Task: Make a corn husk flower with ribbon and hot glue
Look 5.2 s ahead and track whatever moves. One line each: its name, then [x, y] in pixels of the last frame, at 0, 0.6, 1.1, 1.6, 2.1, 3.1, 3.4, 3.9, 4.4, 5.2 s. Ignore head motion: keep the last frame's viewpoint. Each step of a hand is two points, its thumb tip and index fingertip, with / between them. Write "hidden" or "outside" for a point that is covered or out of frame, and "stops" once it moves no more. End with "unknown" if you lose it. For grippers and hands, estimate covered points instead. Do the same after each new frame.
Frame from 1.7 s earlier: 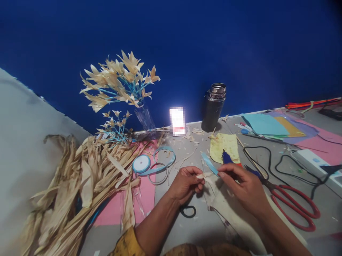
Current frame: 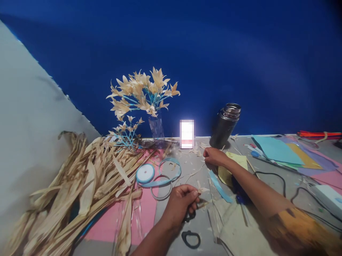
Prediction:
small corn husk flower: [203, 191] [196, 184] [201, 189] hidden hidden hidden hidden hidden hidden hidden
single corn husk petal: hidden [204, 158] [214, 174] [220, 196] [216, 187] [222, 188] [219, 191] [214, 195] [211, 190] [215, 177]
blue hot glue gun: [240, 191] [240, 191] [240, 191] [240, 191] [240, 191] [240, 191] [240, 191] [240, 191] [240, 191] [249, 193]
left hand: [201, 190]/[198, 196] [196, 185]/[195, 191] [196, 188]/[198, 185] [225, 191]/[216, 195] [217, 183]/[211, 188] [223, 192]/[217, 197] [221, 190]/[218, 199] [217, 193]/[212, 197] [214, 187]/[208, 192] [218, 174]/[213, 176]
right hand: [203, 160]/[203, 155] [202, 159]/[203, 155] [215, 174]/[218, 182] [224, 200]/[222, 205] [238, 196]/[238, 203] [223, 191]/[221, 192] [221, 190]/[220, 193] [215, 200]/[216, 203] [213, 195]/[211, 201] [259, 204]/[247, 187]

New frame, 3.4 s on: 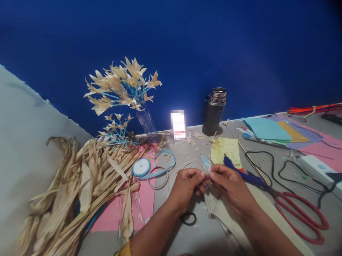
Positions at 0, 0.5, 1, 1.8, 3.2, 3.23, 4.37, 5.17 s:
single corn husk petal: [207, 173] [203, 177] [201, 174] [204, 161] [212, 154] [212, 154] [222, 164] [240, 171]
blue hot glue gun: [242, 172] [242, 172] [242, 172] [237, 172] [244, 171] [243, 171] hidden [270, 167]
left hand: [208, 172]/[207, 180] [204, 175]/[201, 179] [201, 170]/[197, 175] [207, 158]/[203, 160] [214, 152]/[209, 154] [215, 152]/[209, 154] [225, 160]/[221, 160] [245, 176]/[237, 174]
right hand: [208, 172]/[209, 175] [204, 181]/[206, 184] [204, 178]/[203, 183] [249, 180]/[238, 167] [233, 177]/[232, 175] [232, 178]/[232, 176] unknown

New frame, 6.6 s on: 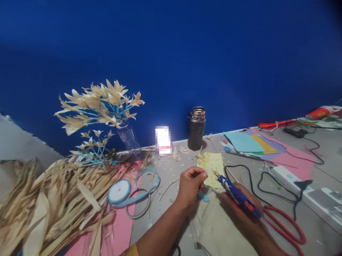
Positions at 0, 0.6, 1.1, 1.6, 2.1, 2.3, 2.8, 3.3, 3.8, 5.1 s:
single corn husk petal: [207, 174] [206, 171] [218, 184] [223, 190] [218, 195] [200, 174] stops
blue hot glue gun: [238, 196] [236, 197] [246, 189] [245, 187] [242, 188] [239, 192] [227, 197] [227, 197] [226, 196] [224, 196]
left hand: [210, 174]/[205, 175] [210, 175]/[205, 175] [220, 184]/[214, 184] [225, 192]/[221, 191] [219, 190]/[214, 187] [202, 174]/[197, 173] [202, 174]/[198, 176] [203, 174]/[198, 175] [202, 174]/[197, 175] [202, 173]/[195, 174]
right hand: [222, 191]/[227, 195] [219, 194]/[225, 199] [226, 186]/[227, 186] [224, 187]/[226, 186] [223, 189]/[224, 189] [221, 191]/[223, 192] [216, 196]/[221, 199] [215, 194]/[220, 199] [216, 195]/[221, 199] [220, 194]/[221, 197]

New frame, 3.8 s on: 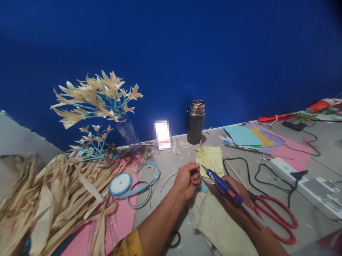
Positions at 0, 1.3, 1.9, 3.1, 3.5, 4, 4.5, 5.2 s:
small corn husk flower: hidden hidden hidden [181, 185] [177, 188] [178, 191] [178, 195] [181, 193]
single corn husk petal: [199, 166] [199, 165] [176, 161] [170, 186] [171, 190] [169, 189] [169, 189] [170, 192]
left hand: [201, 166]/[196, 167] [201, 166]/[194, 167] [181, 160]/[174, 164] [170, 186]/[168, 188] [172, 190]/[170, 194] [169, 185]/[168, 190] [169, 187]/[168, 191] [170, 190]/[170, 196]
right hand: [214, 186]/[219, 190] [218, 185]/[219, 188] [229, 187]/[219, 174] [185, 183]/[184, 185] [181, 186]/[179, 190] [183, 187]/[182, 191] [185, 193]/[178, 198] [186, 192]/[185, 194]

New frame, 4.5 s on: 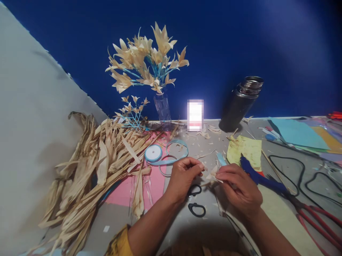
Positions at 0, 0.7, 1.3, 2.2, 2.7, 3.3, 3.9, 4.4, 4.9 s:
small corn husk flower: [212, 175] [214, 174] [209, 175] [216, 171] [219, 174] stops
left hand: [205, 166]/[203, 170] [207, 169]/[206, 174] [207, 171]/[205, 176] [216, 174]/[215, 181] [220, 176]/[214, 179] [215, 174]/[215, 178] [221, 179]/[215, 180] [211, 176]/[214, 179] [216, 175]/[212, 177]
right hand: [221, 176]/[215, 179] [221, 175]/[221, 177] [216, 177]/[214, 179] [220, 172]/[221, 172] [220, 174]/[221, 171] [219, 176]/[222, 178] [221, 175]/[221, 178] [224, 174]/[223, 173] [224, 178]/[219, 179]

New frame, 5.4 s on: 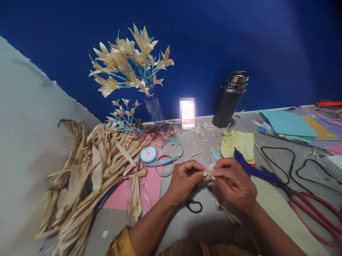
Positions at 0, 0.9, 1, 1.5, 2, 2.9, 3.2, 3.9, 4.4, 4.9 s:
left hand: [210, 173]/[205, 175] [207, 174]/[202, 176] [207, 173]/[202, 175] [209, 178]/[203, 176] [200, 170]/[200, 171] [205, 172]/[203, 173] [204, 173]/[203, 174] [209, 173]/[201, 173] stops
right hand: [216, 174]/[211, 176] [211, 173]/[211, 173] [210, 173]/[208, 174] [210, 173]/[208, 177] [212, 170]/[209, 172] [209, 172]/[209, 173] [209, 171]/[207, 173] stops

